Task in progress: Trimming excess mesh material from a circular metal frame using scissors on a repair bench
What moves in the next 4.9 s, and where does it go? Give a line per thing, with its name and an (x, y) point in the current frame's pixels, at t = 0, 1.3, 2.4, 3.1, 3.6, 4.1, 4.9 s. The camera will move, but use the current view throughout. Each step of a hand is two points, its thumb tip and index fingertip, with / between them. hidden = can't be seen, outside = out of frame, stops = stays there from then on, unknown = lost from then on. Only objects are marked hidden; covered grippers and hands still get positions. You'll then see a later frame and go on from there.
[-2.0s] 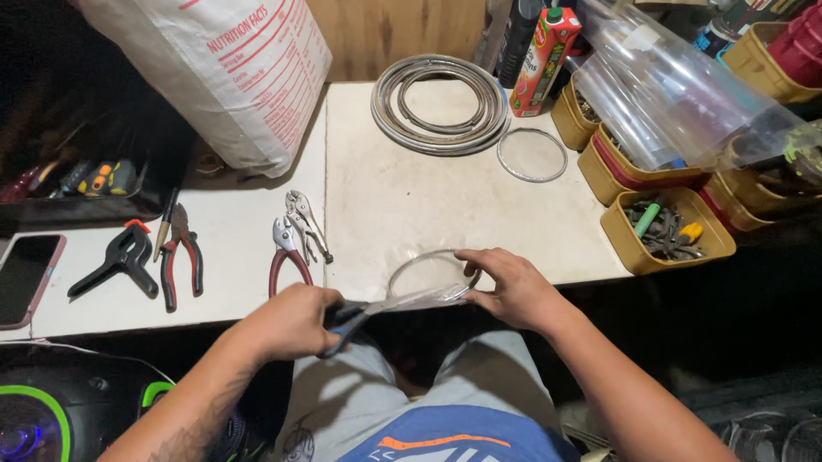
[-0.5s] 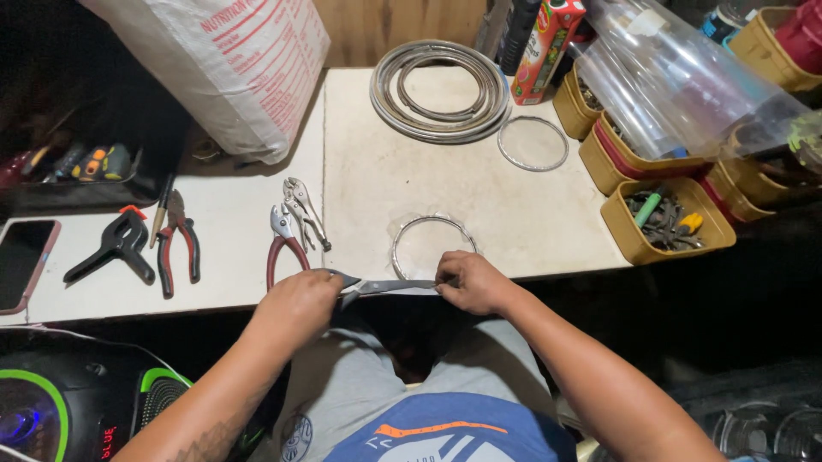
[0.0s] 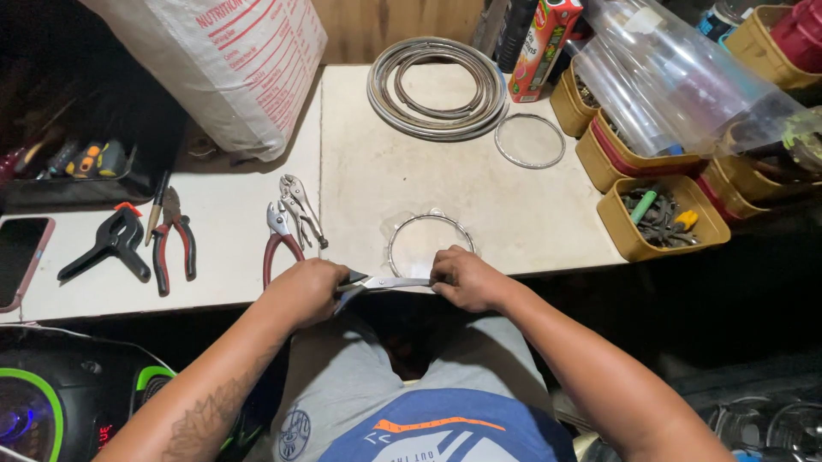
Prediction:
dark-handled scissors: (372, 282) (380, 279) (384, 282) (389, 268) (388, 276) (396, 276) (398, 277)
metal ring with clear mesh: (430, 249) (433, 243) (431, 244) (427, 231) stops
left hand: (333, 303)/(338, 290) (330, 293)/(337, 288) (338, 301)/(346, 291) (348, 282)/(349, 277) (348, 292)/(350, 286) (363, 289)/(363, 289) (366, 290)/(367, 291)
right hand: (435, 288)/(436, 284) (455, 277)/(454, 273) (436, 285)/(434, 279) (436, 258)/(434, 253) (435, 270)/(439, 265) (438, 269)/(440, 266) (438, 255)/(441, 253)

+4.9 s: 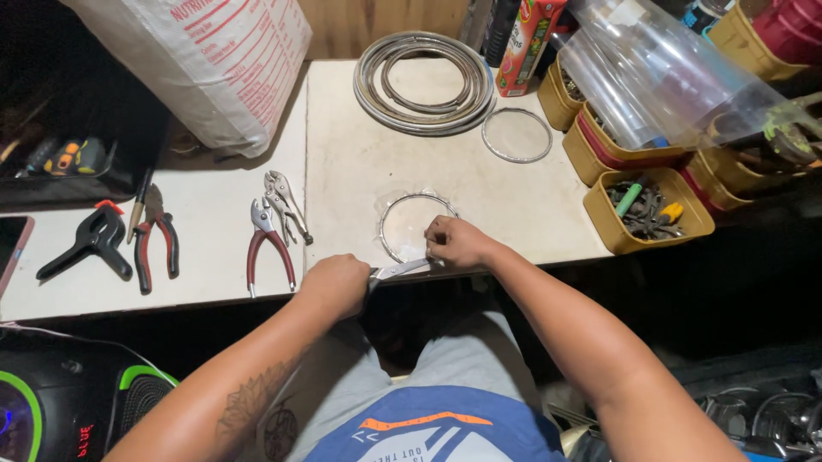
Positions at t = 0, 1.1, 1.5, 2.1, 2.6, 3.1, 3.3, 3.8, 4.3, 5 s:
dark-handled scissors: (385, 272) (370, 269) (370, 266) (374, 267) (370, 268) (358, 272) (353, 271) (360, 270) (364, 276) (374, 277)
metal ring with clear mesh: (420, 228) (417, 227) (414, 226) (413, 226) (415, 227) (408, 230) stops
left hand: (354, 285)/(354, 287) (330, 282)/(334, 276) (328, 280)/(332, 275) (335, 282)/(336, 278) (327, 279)/(329, 278) (309, 285)/(313, 284) (306, 285)/(309, 284) (315, 286)/(319, 282) (325, 295)/(328, 292) (343, 296)/(342, 295)
right hand: (426, 250)/(430, 248) (408, 277)/(408, 270) (413, 255)/(411, 250) (409, 250)/(408, 248) (410, 242)/(414, 245) (404, 249)/(405, 247) (411, 269)/(403, 255) (408, 255)/(406, 250) stops

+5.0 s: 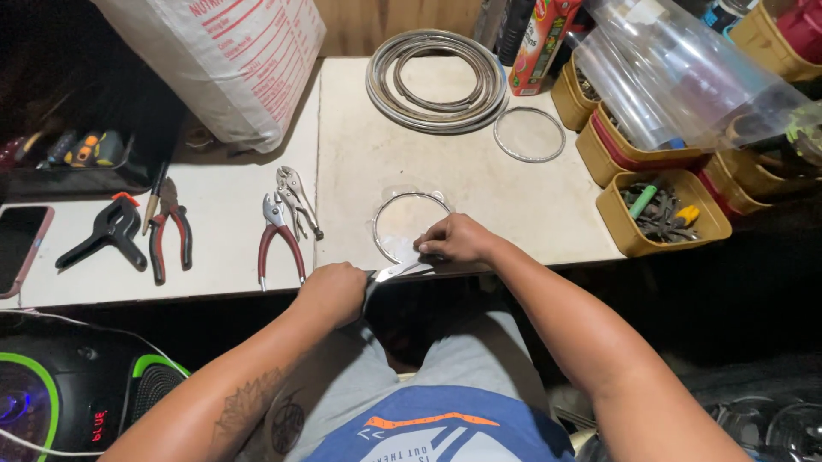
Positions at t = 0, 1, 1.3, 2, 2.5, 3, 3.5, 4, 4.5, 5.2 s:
dark-handled scissors: (383, 275) (367, 264) (364, 256) (364, 267) (365, 288) (369, 285) (373, 305) (357, 295) (365, 284) (375, 278)
left hand: (352, 293)/(351, 291) (324, 271)/(326, 271) (318, 262)/(320, 262) (322, 274)/(321, 273) (329, 307)/(328, 313) (335, 300)/(333, 305) (348, 337)/(342, 337) (318, 320)/(319, 319) (330, 312)/(328, 299) (340, 292)/(340, 296)
right hand: (419, 251)/(418, 246) (419, 256)/(418, 251) (421, 255)/(419, 250) (419, 254)/(418, 249) (417, 257)/(415, 252) (418, 256)/(415, 251) (422, 251)/(420, 255) (419, 270)/(417, 255) (418, 258)/(417, 252) (411, 249)/(412, 247)

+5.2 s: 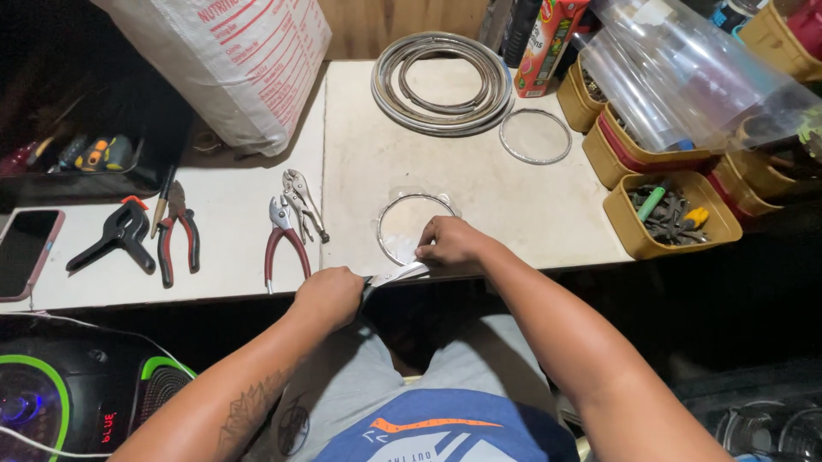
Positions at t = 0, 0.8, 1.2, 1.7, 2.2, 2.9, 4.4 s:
left hand: (346, 294)/(345, 298) (353, 290)/(354, 291) (333, 285)/(336, 282) (333, 284)/(336, 282) (333, 287)/(337, 285) (343, 292)/(346, 289) (335, 288)/(339, 286)
right hand: (417, 251)/(417, 249) (421, 235)/(423, 237) (427, 269)/(423, 256) (417, 279)/(415, 262) (418, 250)/(421, 247) (416, 246)/(423, 243) (412, 256)/(419, 252)

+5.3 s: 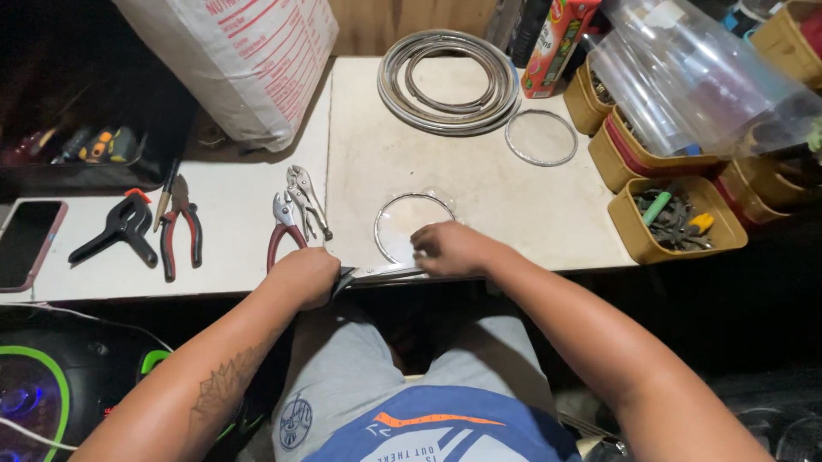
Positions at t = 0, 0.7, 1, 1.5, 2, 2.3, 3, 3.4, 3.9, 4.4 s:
dark-handled scissors: (365, 272) (364, 271) (372, 267) (378, 276) (376, 279) (374, 274) (383, 275) stops
left hand: (320, 283)/(323, 281) (323, 282)/(324, 282) (331, 281)/(331, 281) (343, 293)/(343, 293) (340, 295)/(341, 297) (332, 291)/(335, 289) (345, 288)/(347, 286) (344, 294)/(344, 294) (339, 289)/(342, 286) (347, 289)/(350, 284)
right hand: (418, 263)/(415, 253) (409, 257)/(413, 254) (412, 254)/(402, 240) (413, 252)/(401, 234) (424, 233)/(428, 230) (427, 257)/(427, 248) (425, 259)/(427, 255) (430, 239)/(429, 234) (426, 261)/(428, 256) (426, 260)/(427, 256)

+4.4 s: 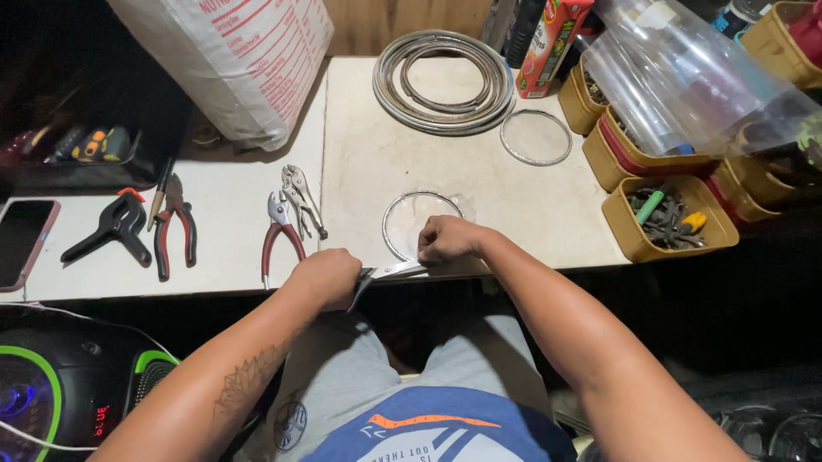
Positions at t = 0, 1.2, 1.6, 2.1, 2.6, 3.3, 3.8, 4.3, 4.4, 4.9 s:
dark-handled scissors: (380, 272) (375, 271) (384, 264) (381, 268) (372, 271) (381, 263) (377, 270) (373, 260) (374, 259) (386, 254)
left hand: (342, 288)/(346, 283) (333, 283)/(337, 281) (346, 276)/(348, 273) (340, 286)/(343, 283) (330, 284)/(333, 281) (340, 272)/(342, 268) (338, 285)/(340, 282) (329, 270)/(333, 268) (332, 269)/(335, 266) (345, 267)/(346, 264)
right hand: (421, 260)/(423, 255) (425, 253)/(425, 252) (419, 257)/(420, 254) (427, 227)/(429, 226) (426, 257)/(425, 250) (422, 254)/(425, 256) (424, 244)/(429, 246) (425, 255)/(425, 249) (424, 249)/(424, 249) (426, 243)/(423, 238)

